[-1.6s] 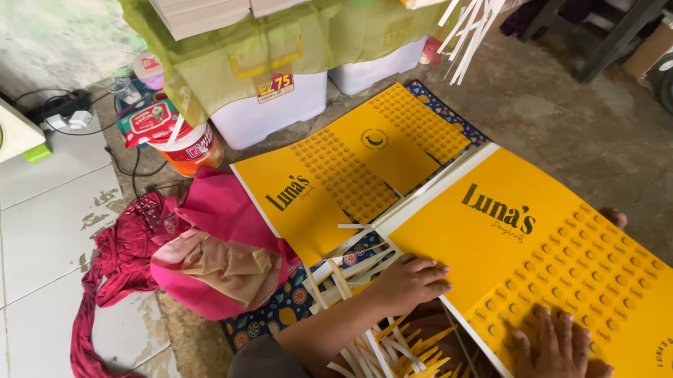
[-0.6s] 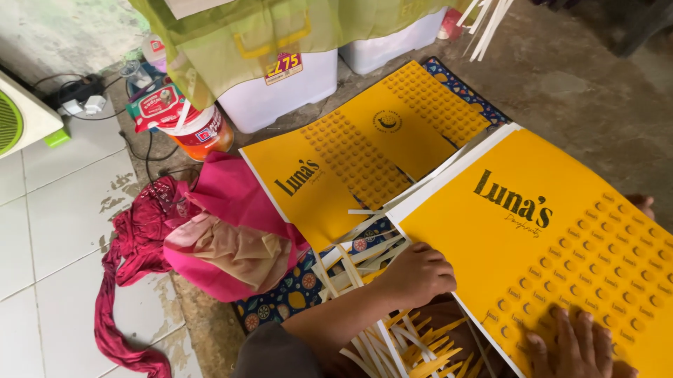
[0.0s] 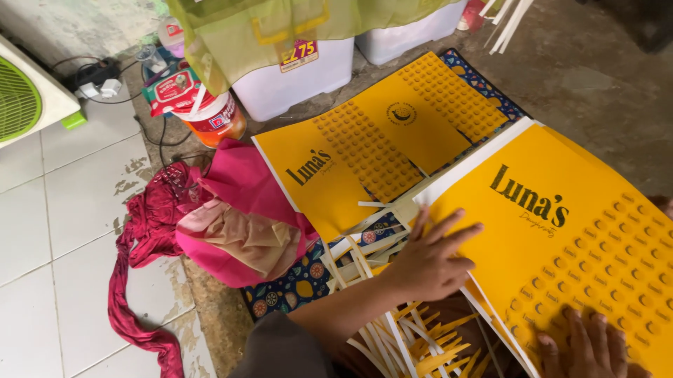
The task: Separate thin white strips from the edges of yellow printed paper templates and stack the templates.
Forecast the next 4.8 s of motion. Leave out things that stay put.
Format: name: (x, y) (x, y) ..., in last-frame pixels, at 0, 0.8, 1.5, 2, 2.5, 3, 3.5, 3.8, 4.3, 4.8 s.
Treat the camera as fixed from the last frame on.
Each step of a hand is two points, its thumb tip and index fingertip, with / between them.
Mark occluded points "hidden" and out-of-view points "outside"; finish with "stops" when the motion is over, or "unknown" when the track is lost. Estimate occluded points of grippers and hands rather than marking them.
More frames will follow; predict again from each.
yellow Luna's printed paper template: (594, 268) (569, 270) (568, 268) (613, 318) (612, 314) (629, 347) (639, 352) (649, 366) (657, 373) outside
thin white paper edge strip: hidden hidden hidden hidden (430, 306) (453, 359) (439, 359) (449, 352) (453, 340) (438, 307)
left hand: (470, 274)/(466, 276) (439, 235)/(422, 197) (401, 238)/(416, 237) (403, 280)/(412, 262) (421, 284)/(419, 282) (427, 277)/(426, 279) (416, 274)/(413, 284) (439, 296)/(436, 296) (446, 327)/(440, 314) (441, 311)/(439, 311)
right hand: (547, 334)/(572, 312) (497, 351)/(514, 318) (622, 355)/(599, 328) unknown

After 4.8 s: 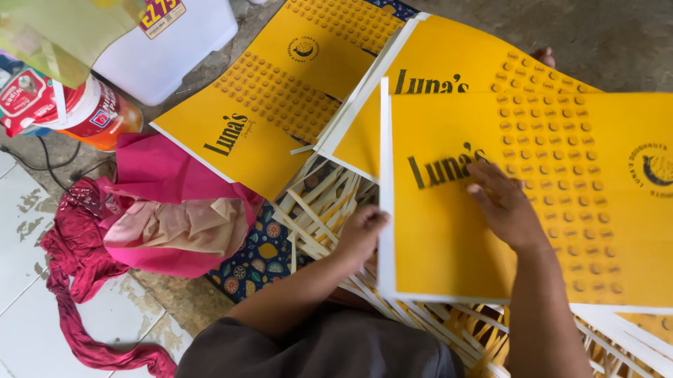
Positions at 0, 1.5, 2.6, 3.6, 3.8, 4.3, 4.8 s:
yellow Luna's printed paper template: (563, 197) (577, 206) (575, 203) (603, 227) (602, 227) (572, 227) (567, 230)
thin white paper edge strip: (386, 215) (376, 228) (383, 234) (467, 288) (468, 294) (503, 320) (497, 318)
left hand: (388, 217)/(388, 219) (373, 221)/(355, 196) (379, 231)/(342, 199) (472, 245)/(484, 215) (470, 242)/(484, 215) (433, 218)/(448, 201) (457, 210)/(466, 185)
right hand: (470, 189)/(469, 170) (475, 179)/(488, 157) (475, 177)/(489, 156) (473, 288)/(460, 293) (468, 293)/(459, 296) (527, 335)/(510, 332) (519, 331)/(501, 327)

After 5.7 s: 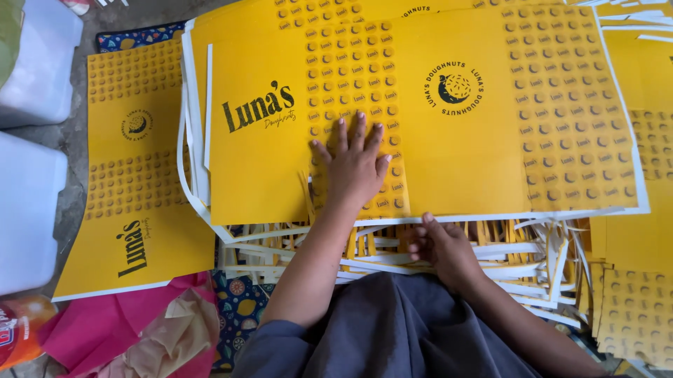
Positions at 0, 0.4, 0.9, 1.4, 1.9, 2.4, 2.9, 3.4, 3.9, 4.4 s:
yellow Luna's printed paper template: (402, 118) (400, 118) (386, 117) (372, 117) (369, 117) (353, 116) (344, 110) (348, 102) (343, 102) (343, 110)
thin white paper edge strip: (415, 220) (410, 231) (447, 227) (482, 214) (486, 224) (486, 230) (474, 234) (478, 264) (495, 256) (522, 261)
left hand: (387, 154)/(380, 127) (383, 155)/(377, 127) (370, 153)/(363, 125) (364, 148)/(355, 126) (472, 161)/(473, 129) (448, 156)/(448, 130) (455, 141)/(453, 109) (457, 147)/(457, 116) (458, 148)/(455, 122) (451, 167)/(453, 139)
right hand: (425, 214)/(417, 231) (412, 228)/(409, 239) (440, 270)/(428, 262) (498, 210)/(487, 214) (484, 220)/(486, 233) (566, 227)/(546, 237) (520, 237)/(516, 254) (532, 253)/(541, 272) (514, 195)/(509, 206) (533, 171)/(518, 178)

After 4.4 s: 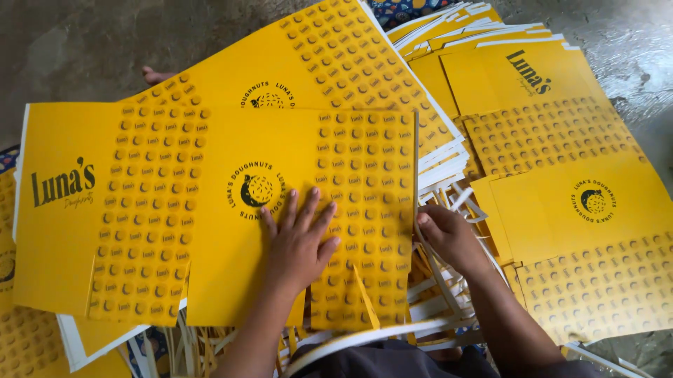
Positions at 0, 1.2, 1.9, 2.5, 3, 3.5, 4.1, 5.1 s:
yellow Luna's printed paper template: (205, 215) (208, 211) (204, 212) (181, 204) (214, 195) (352, 154) (544, 160) (473, 138)
thin white paper edge strip: (421, 327) (444, 263) (444, 265) (404, 337) (404, 337) hidden hidden hidden
left hand: (336, 237)/(332, 205) (337, 255)/(336, 219) (336, 254)/(334, 218) (314, 178)/(300, 145) (357, 176)/(343, 145) (408, 221)/(413, 185) (401, 220)/(395, 181) (199, 303)/(145, 286)
right hand: (415, 215)/(409, 219) (423, 190)/(429, 203) (437, 149)/(440, 150) (401, 262)/(406, 234) (436, 210)/(430, 201) (520, 235)/(516, 240) (569, 304)/(563, 307) (478, 215)/(492, 190)

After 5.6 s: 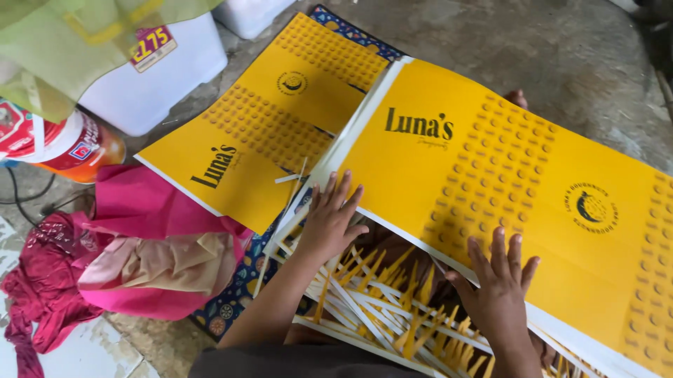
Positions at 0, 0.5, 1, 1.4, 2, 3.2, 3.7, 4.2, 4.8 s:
yellow Luna's printed paper template: (531, 189) (531, 189) (531, 189) (533, 196) (533, 196) (544, 211) (557, 213) (565, 254) (575, 262)
left hand: (368, 228)/(364, 187) (343, 209)/(357, 200) (361, 202)/(357, 198) (332, 187)/(291, 162) (371, 213)/(359, 215) (308, 196)/(299, 168) (418, 300)/(431, 241) (401, 225)/(405, 234) (371, 284)/(356, 227)
right hand: (449, 279)/(468, 242) (441, 272)/(461, 231) (456, 267)/(450, 243) (444, 275)/(447, 251) (442, 280)/(455, 247) (502, 302)/(484, 285) (608, 314)/(595, 315) (570, 369)/(551, 369) (584, 341)/(578, 342)

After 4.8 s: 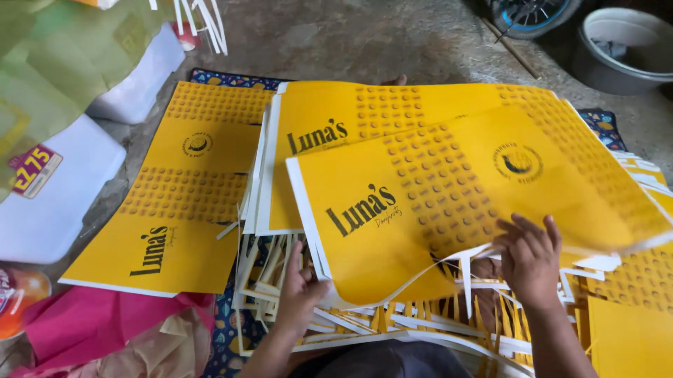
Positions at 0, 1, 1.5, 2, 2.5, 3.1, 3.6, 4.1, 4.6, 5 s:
yellow Luna's printed paper template: (478, 184) (430, 140) (424, 134) (422, 147) (424, 149) (434, 141) (437, 146) (435, 149) (431, 151) (424, 161)
thin white paper edge strip: (310, 226) (361, 253) (371, 265) (380, 273) (382, 275) (376, 259) (370, 257) (373, 265) (360, 270) (349, 253)
left hand: (328, 282)/(296, 241) (336, 245)/(336, 246) (327, 244)/(329, 244) (312, 240)/(320, 254) (313, 252)/(323, 266) (340, 255)/(347, 256) (360, 266)/(364, 271) (377, 269)/(378, 275) (368, 270)/(372, 285) (418, 249)/(424, 248)
right hand: (500, 239)/(497, 242) (420, 225)/(423, 190) (443, 226)/(435, 214) (417, 225)/(417, 197) (414, 217)/(418, 196) (411, 206)/(418, 185) (412, 206)/(418, 185) (413, 208)/(416, 189) (445, 227)/(447, 211) (436, 305)/(434, 314)

